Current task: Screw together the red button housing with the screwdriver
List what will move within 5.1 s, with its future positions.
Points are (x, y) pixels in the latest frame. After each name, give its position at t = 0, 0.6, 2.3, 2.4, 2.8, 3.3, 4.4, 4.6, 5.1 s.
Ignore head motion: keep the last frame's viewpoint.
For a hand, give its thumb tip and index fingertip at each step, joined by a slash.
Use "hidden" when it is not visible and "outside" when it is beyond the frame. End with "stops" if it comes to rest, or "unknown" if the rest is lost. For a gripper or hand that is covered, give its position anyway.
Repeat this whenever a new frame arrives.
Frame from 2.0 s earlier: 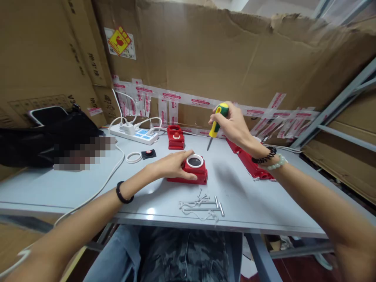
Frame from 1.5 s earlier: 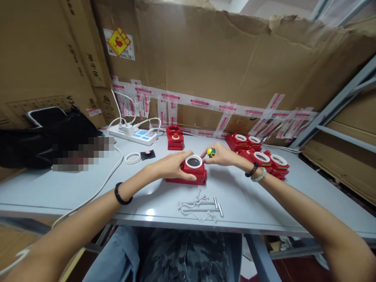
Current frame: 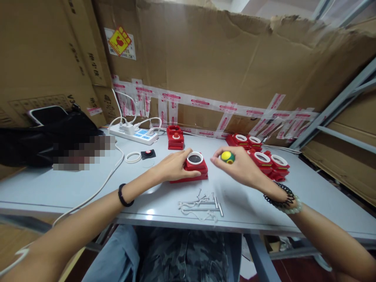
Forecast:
green and yellow screwdriver: (227, 157) (231, 146) hidden (215, 151) (213, 152) (215, 152) (211, 152) (213, 151) (217, 150)
left hand: (202, 174)/(194, 159) (193, 178)/(194, 148) (199, 177)/(196, 146) stops
right hand: (212, 160)/(214, 163) (231, 127)/(231, 121) unknown

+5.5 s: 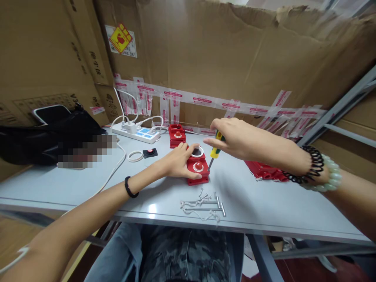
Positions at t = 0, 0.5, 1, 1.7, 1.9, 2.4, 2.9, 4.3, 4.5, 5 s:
green and yellow screwdriver: (216, 150) (218, 151) (218, 150) (219, 150) (217, 148) (218, 150) (214, 148) (216, 167) (214, 166) (214, 183)
right hand: (211, 139)/(213, 136) (213, 141)/(210, 130) (214, 144)/(209, 132) (213, 137)/(212, 132) (212, 143)/(207, 128) (215, 148)/(208, 132) (213, 143)/(213, 134) (205, 171)/(216, 176) (207, 169)/(214, 176) (214, 190)/(216, 192)

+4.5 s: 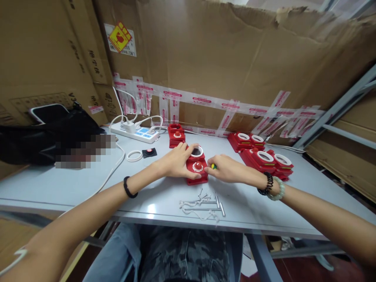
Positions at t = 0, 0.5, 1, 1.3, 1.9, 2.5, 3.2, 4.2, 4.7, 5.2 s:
green and yellow screwdriver: (213, 166) (213, 183) (222, 165) (231, 150) (223, 150) (217, 150) stops
red housing base: (197, 180) (197, 180) (197, 178) (189, 176) stops
white threaded ring: (196, 151) (196, 151) (193, 153) (187, 157) (191, 157) stops
black round insert: (196, 152) (196, 152) (192, 154) (186, 157) (191, 158) stops
left hand: (200, 177)/(200, 147) (200, 177)/(198, 146) (196, 175)/(198, 146) (194, 174)/(191, 152) (199, 174)/(196, 155) stops
right hand: (206, 169)/(213, 176) (214, 190)/(215, 192) (213, 169)/(213, 172) (228, 110)/(233, 130) (233, 115)/(232, 132) (211, 132)/(221, 136) (214, 140)/(218, 138) (218, 145)/(214, 140) (214, 142)/(214, 133) (214, 143)/(210, 135)

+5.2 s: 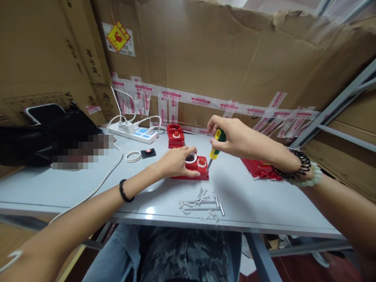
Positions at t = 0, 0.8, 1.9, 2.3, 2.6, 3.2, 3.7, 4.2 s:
green and yellow screwdriver: (216, 150) (216, 149) (217, 149) (216, 146) (217, 144) (232, 181) (239, 201) (241, 185)
right hand: (213, 142)/(209, 135) (216, 143)/(210, 127) (216, 144)/(213, 127) (217, 145)/(214, 128) (217, 136)/(215, 126) (203, 166)/(213, 174) (211, 187)/(213, 189) (212, 165)/(217, 169)

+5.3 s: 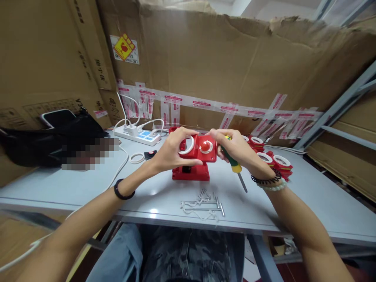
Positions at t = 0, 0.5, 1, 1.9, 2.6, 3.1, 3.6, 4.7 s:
green and yellow screwdriver: (234, 163) (248, 149) (247, 149) (246, 151) (237, 158) (238, 165) (239, 174) (221, 146)
red housing cover with button: (198, 148) (223, 129) (222, 130) (221, 137) (213, 144) (218, 150) (218, 152) (202, 144)
white threaded ring: (186, 145) (212, 124) (211, 128) (209, 136) (202, 146) (204, 148) (203, 146) (193, 143)
black round insert: hidden (187, 161) (176, 145) (158, 155) (154, 151) stops
left hand: (201, 162)/(198, 135) (192, 165)/(199, 150) (181, 147)/(187, 140) (161, 164)/(161, 163) (208, 156)/(212, 136) (206, 160)/(213, 138) (202, 160)/(211, 138) (193, 135)/(198, 134)
right hand: (208, 134)/(204, 141) (233, 118)/(229, 119) (231, 119)/(228, 119) (227, 122)/(226, 122) (218, 131)/(216, 131) unknown

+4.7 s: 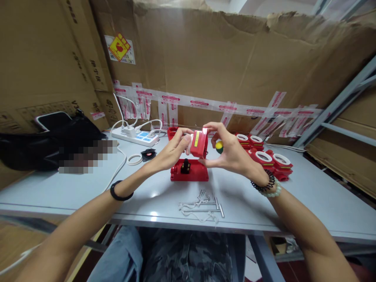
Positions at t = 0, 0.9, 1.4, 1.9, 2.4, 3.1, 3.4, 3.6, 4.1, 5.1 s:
red housing cover with button: (199, 144) (199, 143) (201, 143) (203, 142) (201, 143) (198, 147) (192, 156) (192, 157) (197, 149) (193, 163)
white threaded ring: (190, 143) (190, 143) (192, 143) (159, 138) (130, 160) (129, 163) stops
left hand: (190, 135)/(195, 134) (188, 134)/(190, 135) (193, 149)/(193, 137) (164, 141)/(165, 134) (131, 164)/(137, 156) (196, 167)/(203, 132) (189, 170)/(199, 147) (189, 171)/(199, 148) (191, 156)/(204, 139) (190, 169)/(196, 155)
right hand: (203, 158)/(204, 129) (203, 158)/(203, 130) (204, 159)/(205, 131) (205, 156)/(206, 126) (204, 159)/(204, 130) (198, 162)/(206, 134) (202, 165)/(202, 140) (203, 169)/(200, 143) (200, 156)/(199, 138) (207, 145)/(210, 140)

